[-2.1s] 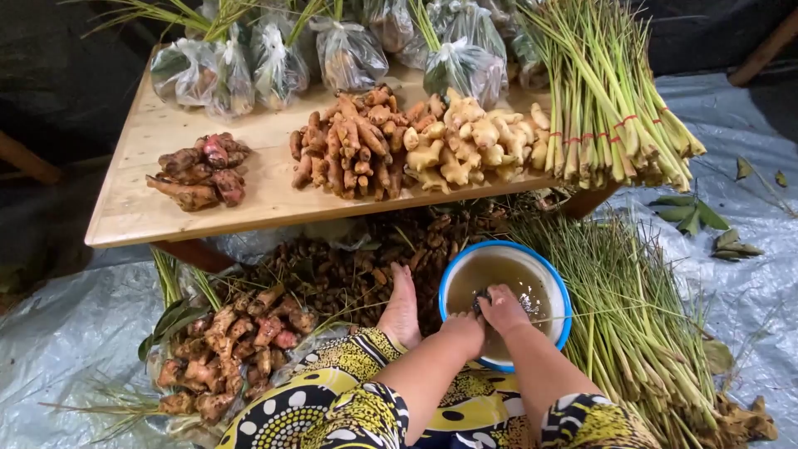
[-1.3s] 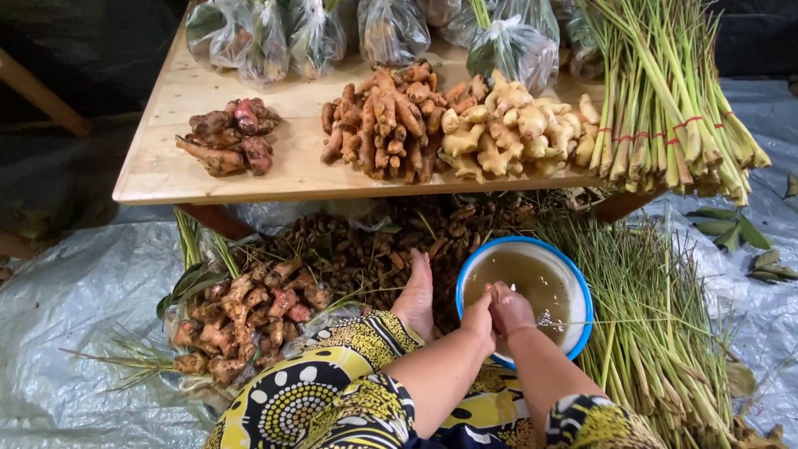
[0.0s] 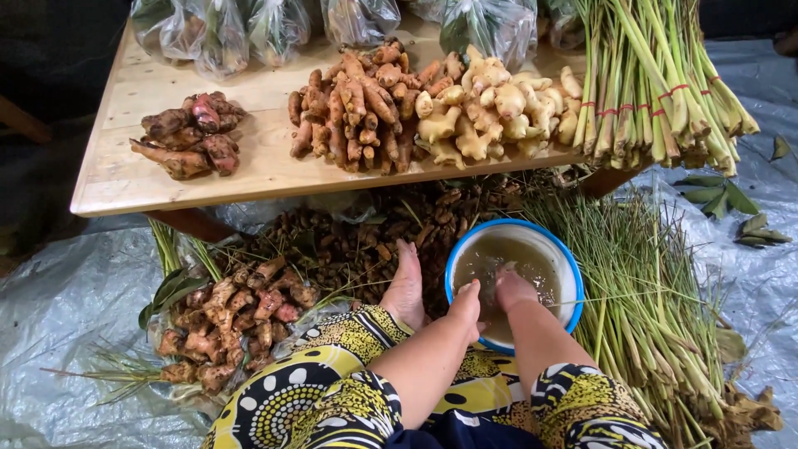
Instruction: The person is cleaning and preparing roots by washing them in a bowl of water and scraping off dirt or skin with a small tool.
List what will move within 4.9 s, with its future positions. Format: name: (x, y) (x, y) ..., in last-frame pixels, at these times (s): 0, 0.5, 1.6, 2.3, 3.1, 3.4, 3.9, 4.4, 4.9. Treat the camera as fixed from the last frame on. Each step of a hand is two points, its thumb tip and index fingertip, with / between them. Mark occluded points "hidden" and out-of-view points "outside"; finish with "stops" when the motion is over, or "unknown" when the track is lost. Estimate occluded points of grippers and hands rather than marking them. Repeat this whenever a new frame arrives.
dark green scrubbing cloth: hidden (498, 275) (517, 274) (495, 270) (470, 266) (470, 274) (466, 275) (454, 267) (455, 271)
left hand: (474, 277)/(472, 284) (478, 269)/(479, 267) (496, 287)/(487, 274) (490, 319)/(486, 321) (473, 264)/(468, 253) (474, 271)/(466, 259) (470, 275)/(462, 261) (459, 268)/(451, 254) (459, 271)/(451, 258)
right hand: (504, 288)/(502, 282) (505, 266)/(499, 257) (507, 271)/(506, 259) (521, 248)/(510, 275) (506, 269)/(508, 261) (494, 294)/(497, 270) (466, 325)/(482, 319) (488, 291)/(481, 279) (491, 271)/(485, 260)

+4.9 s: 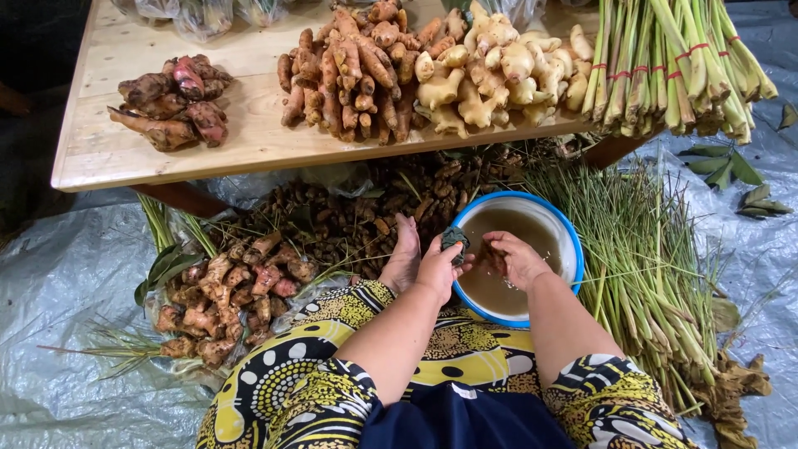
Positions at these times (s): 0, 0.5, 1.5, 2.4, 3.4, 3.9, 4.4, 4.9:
dark green scrubbing cloth: (455, 244) (491, 253) (485, 248) hidden hidden hidden (490, 249) (512, 243)
left hand: (459, 244)/(451, 232) (497, 253)/(487, 246) (474, 244)/(474, 240) (464, 227)/(465, 238) (494, 249)/(492, 261) (498, 252)/(491, 251) (479, 229)/(488, 230) (528, 265)/(514, 255)
right hand: (492, 244)/(486, 234) (506, 258)/(512, 256) (475, 253)/(481, 248) (471, 263)/(467, 254) (503, 250)/(486, 253) (487, 257)/(483, 253) (479, 242)/(478, 234) (525, 233)/(512, 231)

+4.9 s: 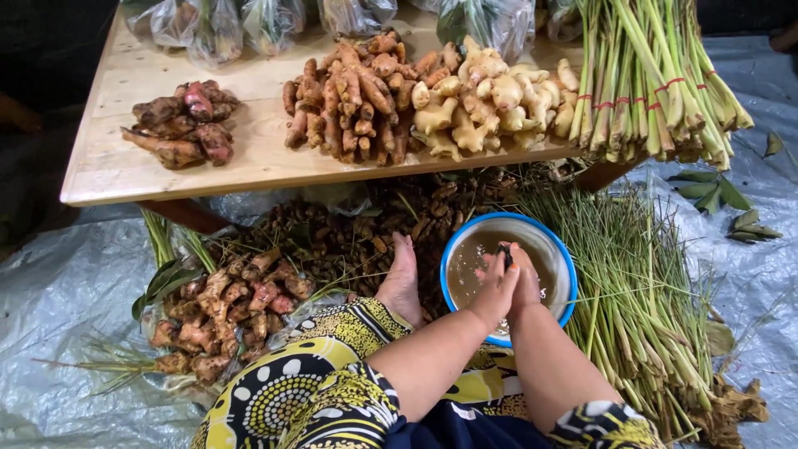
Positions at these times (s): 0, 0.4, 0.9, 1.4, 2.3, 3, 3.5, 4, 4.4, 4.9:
dark green scrubbing cloth: (505, 256) (508, 261) hidden hidden (517, 284) (515, 282) (520, 280) (526, 279) (543, 265) (539, 269)
left hand: (520, 276)/(507, 268) (524, 314)/(508, 288) (503, 338)/(498, 321) (379, 342)/(397, 322) (406, 357)/(412, 355) (363, 374)/(362, 349) outside (210, 410)/(209, 395) (235, 310)/(204, 292) (220, 293)/(211, 292)
right hand: (517, 246)/(504, 245) (500, 254)/(497, 248) (504, 250)/(504, 271) (515, 249)/(512, 273) (517, 261)/(515, 251) (518, 258)/(514, 262) (529, 253)/(523, 271) (528, 271)/(535, 252) (543, 267)/(544, 253) (547, 258)/(559, 242)

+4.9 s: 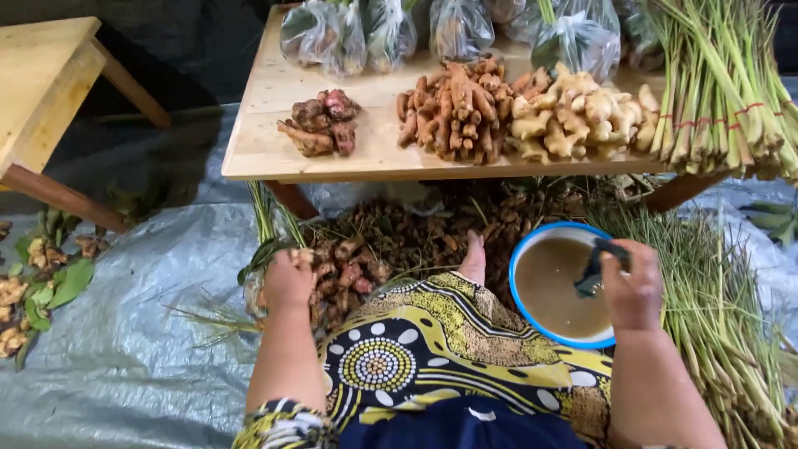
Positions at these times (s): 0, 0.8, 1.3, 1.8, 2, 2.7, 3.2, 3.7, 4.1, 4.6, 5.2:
dark green scrubbing cloth: (600, 266) (519, 261) (435, 271) (491, 269) (457, 311) (441, 307) (455, 312) (454, 310) (490, 279) (440, 296) (428, 331)
knobby galangal root: (301, 258) (404, 268) (403, 268) (458, 296) hidden hidden hidden hidden (428, 290) (444, 270) (422, 292)
left hand: (302, 263)/(294, 262) (389, 255)/(392, 258) (422, 266)/(412, 258) (463, 338)/(451, 273) (455, 328)/(462, 306) (453, 321)/(453, 312) (444, 313)/(442, 298) (441, 312)/(443, 294) (402, 271)/(423, 281) (412, 285)/(435, 288) (402, 276)/(418, 283)
right hand: (609, 255)/(622, 241) (550, 238)/(527, 226) (436, 273)/(434, 257) (483, 266)/(478, 257) (466, 306)/(447, 282) (443, 303)/(428, 276) (452, 307)/(437, 288) (458, 318)/(436, 290) (487, 276)/(488, 266) (448, 291)/(445, 289) (443, 335)/(431, 336)

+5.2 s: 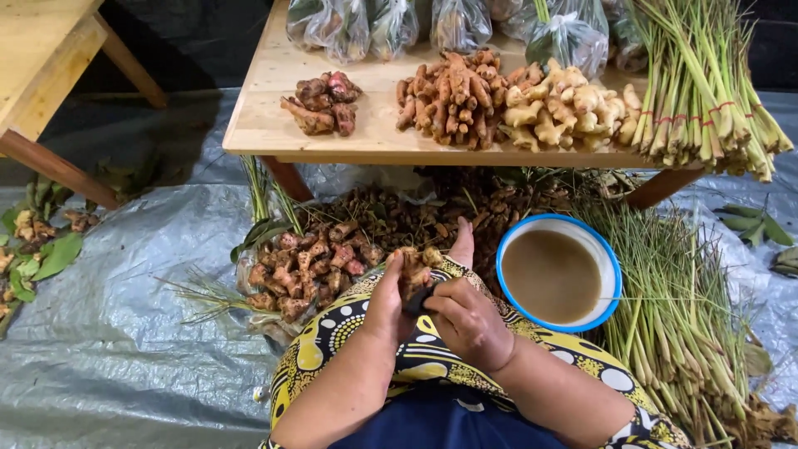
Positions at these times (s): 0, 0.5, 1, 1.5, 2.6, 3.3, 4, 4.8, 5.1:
dark green scrubbing cloth: (420, 301) (416, 305) (418, 298) (437, 281) (431, 296) (408, 273) (433, 288) (457, 278) (464, 272)
knobby galangal root: (415, 267) (412, 271) (410, 266) (415, 283) (403, 267) (397, 267) (410, 258) (421, 276) (439, 287)
left hand: (397, 250)/(412, 258) (403, 256)/(426, 249) (414, 267)/(424, 253) (409, 263)/(427, 280) (384, 243)/(405, 250) (384, 249)/(422, 256) (395, 252)/(420, 243) (433, 293)/(436, 264) (447, 305)/(451, 278)
right hand: (435, 306)/(423, 305) (438, 304)/(420, 303) (433, 297)/(418, 294) (451, 270)/(437, 260) (431, 298)/(429, 296) (414, 283)/(415, 278) (417, 301)/(419, 266) (445, 273)/(438, 244) (452, 268)/(447, 248)

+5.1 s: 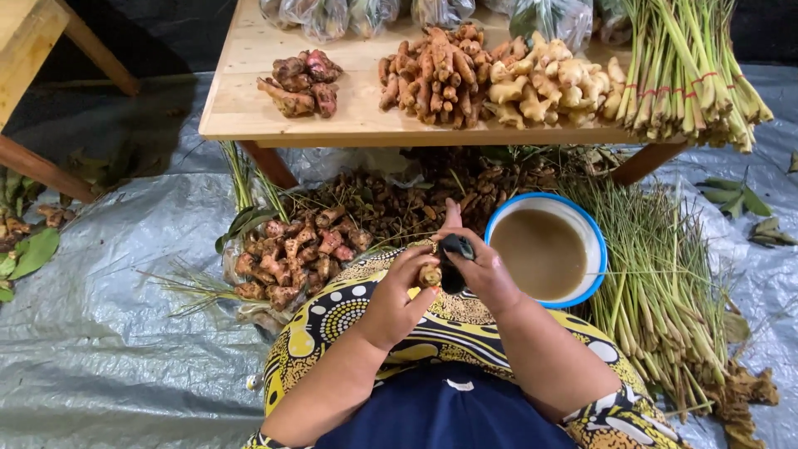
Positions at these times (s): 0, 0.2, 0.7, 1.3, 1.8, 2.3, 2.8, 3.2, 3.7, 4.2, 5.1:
dark green scrubbing cloth: (454, 257) (476, 248) (468, 258) (467, 267) (488, 240) (460, 259) (466, 261) (452, 266) (486, 306) stops
knobby galangal root: (429, 272) (432, 262) (438, 282) (420, 247) (404, 253) (440, 286) (430, 273) (438, 269) (367, 167) (340, 88) (341, 90)
left hand: (437, 290)/(441, 263) (427, 286)/(432, 257) (431, 294)/(447, 274) (408, 263)/(403, 236) (428, 274)/(420, 257) (450, 313)/(442, 291) (441, 294)/(446, 279) (448, 287)/(444, 261) (381, 188)/(383, 173) (343, 116)/(334, 92) (364, 116)/(350, 96)
right hand: (441, 253)/(436, 233) (468, 249)/(466, 222) (461, 251)/(462, 239) (454, 264)/(451, 249) (489, 232)/(491, 206) (453, 262)/(449, 240) (465, 262)/(450, 248) (448, 273)/(429, 269) (489, 298)/(481, 296) (487, 294)/(478, 296) (495, 293)/(484, 288)

